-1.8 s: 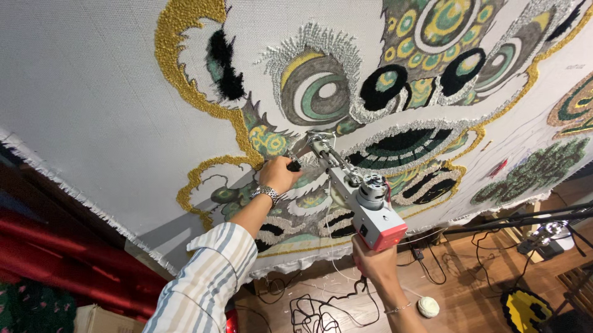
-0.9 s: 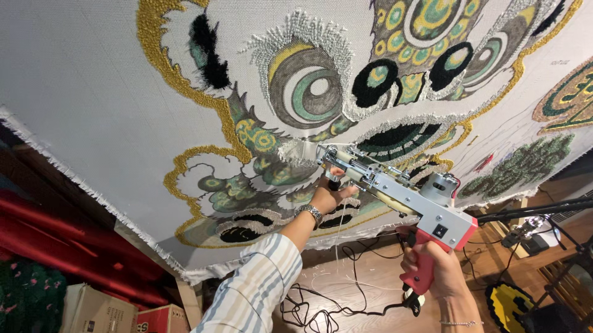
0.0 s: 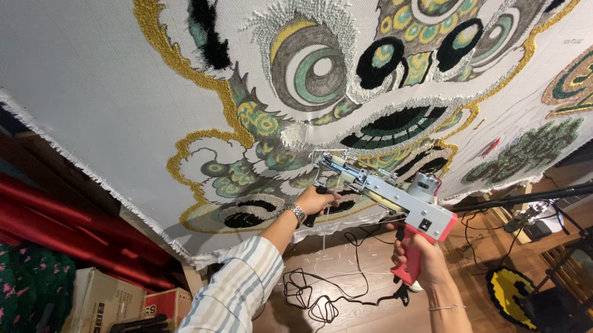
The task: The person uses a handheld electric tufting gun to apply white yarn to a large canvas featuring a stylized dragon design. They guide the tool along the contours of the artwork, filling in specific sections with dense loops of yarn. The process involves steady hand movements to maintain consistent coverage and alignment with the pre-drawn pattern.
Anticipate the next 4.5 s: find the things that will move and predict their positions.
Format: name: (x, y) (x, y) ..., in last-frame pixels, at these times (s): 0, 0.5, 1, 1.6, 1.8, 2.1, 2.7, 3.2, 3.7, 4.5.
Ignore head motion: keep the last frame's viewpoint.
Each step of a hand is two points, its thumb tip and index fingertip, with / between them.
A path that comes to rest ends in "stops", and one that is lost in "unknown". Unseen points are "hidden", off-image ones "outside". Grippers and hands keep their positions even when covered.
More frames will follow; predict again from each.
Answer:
gray and red tufting gun: (397, 197) (384, 195) (403, 191) (370, 176) (340, 181) (353, 184) (339, 188) (371, 186) (394, 198) (400, 205)
white yarn strand: (325, 217) (320, 221) (330, 212) (363, 224) (436, 255) (336, 211) (481, 170) (324, 223) (294, 256) (315, 240)
left hand: (334, 197)/(339, 199) (326, 196)/(326, 199) (333, 186)/(342, 189) (315, 180)/(322, 184) (297, 183)/(301, 190) (307, 186)/(308, 192) (292, 188)/(290, 192) (312, 185)/(314, 191) (327, 196)/(329, 198) (329, 207)/(330, 209)
right hand: (408, 241)/(391, 228) (390, 236)/(375, 225) (436, 225)/(391, 209) (463, 281)/(464, 278) (532, 287)/(545, 296) (544, 161)/(546, 150) (477, 153)/(474, 162) (442, 237)/(416, 217) (412, 224)/(400, 221) (411, 232)/(398, 234)

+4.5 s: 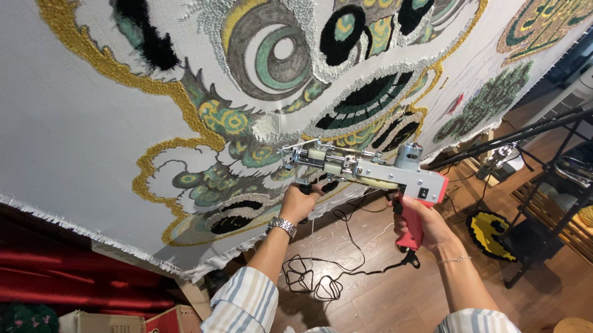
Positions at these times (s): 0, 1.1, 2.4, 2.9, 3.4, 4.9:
gray and red tufting gun: (389, 176) (371, 185) (332, 183) (330, 185) (330, 183) (331, 173)
white yarn strand: (312, 227) (313, 214) (302, 210) (303, 206) (314, 215) (314, 216)
left hand: (320, 192)/(321, 193) (309, 183)/(298, 192) (261, 165)/(253, 160) (257, 158)/(248, 150) (258, 156)/(249, 147) (254, 146)/(248, 138)
right hand: (405, 199)/(392, 204) (373, 209)/(372, 215) (323, 209)/(330, 211) (320, 211)/(324, 216) (320, 208)/(324, 214) (321, 202)/(324, 201)

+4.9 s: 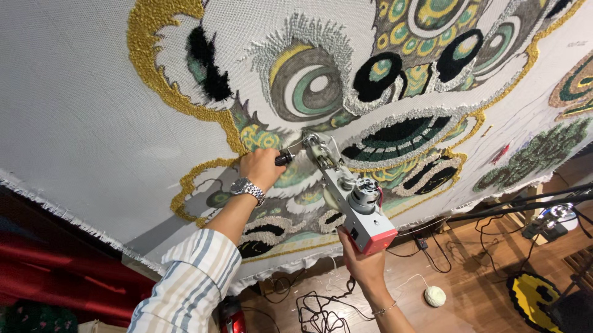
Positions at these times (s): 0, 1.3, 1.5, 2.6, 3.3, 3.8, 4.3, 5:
gray and red tufting gun: (354, 205) (373, 202) (395, 196) (397, 212) (392, 212) (378, 205) (356, 203) (354, 203)
white yarn strand: (332, 245) (334, 216) (329, 218) (329, 241) (325, 241) (318, 229) (329, 227) (326, 228)
left hand: (285, 169)/(280, 160) (306, 176)/(295, 169) (330, 186)/(325, 176) (334, 211)/(335, 213) (328, 211)/(328, 213) (320, 198)/(317, 200) (283, 179)/(280, 175) (282, 174)/(278, 174)
right hand: (340, 233)/(343, 232) (363, 233)/(369, 229) (393, 232)/(393, 231) (404, 247)/(394, 244) (394, 243)/(386, 242) (373, 233)/(375, 234) (346, 233)/(351, 233) (344, 234)/(351, 229)

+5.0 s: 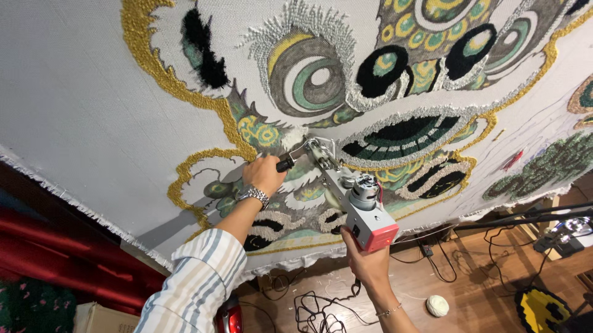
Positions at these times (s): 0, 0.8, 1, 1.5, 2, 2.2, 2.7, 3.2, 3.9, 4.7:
gray and red tufting gun: (356, 203) (360, 201) (360, 203) (361, 197) (387, 204) (411, 207) (423, 215) (402, 219) (396, 219) (363, 210)
white yarn strand: (326, 227) (334, 146) (335, 146) (347, 142) (346, 219) (355, 221) (354, 230) (337, 239) (333, 243) (343, 232)
left hand: (284, 171)/(280, 171) (286, 166)/(281, 166) (286, 166)/(281, 165) (287, 164)/(282, 161) (335, 189)/(325, 183) (359, 191)/(345, 187) (356, 199)/(356, 202) (339, 213)/(341, 215) (335, 215)/(333, 218) (304, 186)/(295, 186)
right hand: (343, 232)/(351, 228) (345, 228)/(348, 233) (344, 229)/(347, 234) (346, 228)/(348, 226) (382, 237)/(384, 233) (408, 243)/(403, 236) (423, 251)/(415, 246) (401, 252)/(395, 250) (393, 249)/(388, 247) (352, 236)/(357, 241)

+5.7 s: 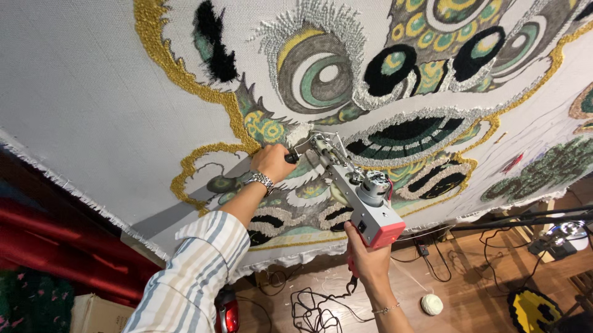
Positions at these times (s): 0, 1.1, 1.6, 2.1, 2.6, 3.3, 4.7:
gray and red tufting gun: (361, 200) (376, 199) (424, 208) (430, 213) (398, 220) (388, 215) (406, 189)
white yarn strand: (341, 146) (336, 213) (376, 224) (372, 234) (347, 240) (335, 238) (350, 210)
left hand: (295, 165)/(288, 160) (313, 168)/(304, 165) (367, 188)/(365, 190) (363, 196)/(365, 197) (336, 210)/(339, 211) (329, 208)/(328, 208) (334, 192)/(337, 195)
right hand: (348, 224)/(351, 229) (364, 224)/(368, 223) (423, 244)/(419, 239) (429, 250)/(420, 243) (397, 253)/(395, 252) (386, 245)/(377, 245) (383, 227)/(375, 208)

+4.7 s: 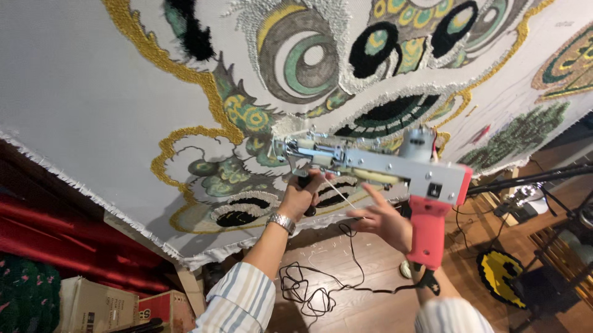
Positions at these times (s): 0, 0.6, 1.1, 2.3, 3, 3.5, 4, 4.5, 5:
gray and red tufting gun: (394, 166) (314, 170) (336, 182) (390, 199) (402, 205) (389, 206) (373, 206) (371, 204) (353, 192)
white yarn strand: (339, 192) (432, 238) (446, 226) (298, 244) (323, 233) (310, 229) (304, 228) (315, 223) (309, 217)
left hand: (323, 175)/(326, 177) (260, 172)/(262, 174) (282, 185)/(279, 185) (314, 199)/(317, 198) (332, 205)/(332, 206) (325, 200)/(315, 203) (317, 198)/(309, 201) (315, 195)/(305, 198) (289, 179)/(279, 174)
right hand: (373, 207)/(364, 188) (523, 257)/(524, 263) (561, 98)/(535, 120) (409, 222)/(391, 227) (414, 232)/(403, 237) (397, 233)/(388, 239) (379, 232)/(369, 237) (374, 228)/(370, 233) (346, 218)/(347, 220)

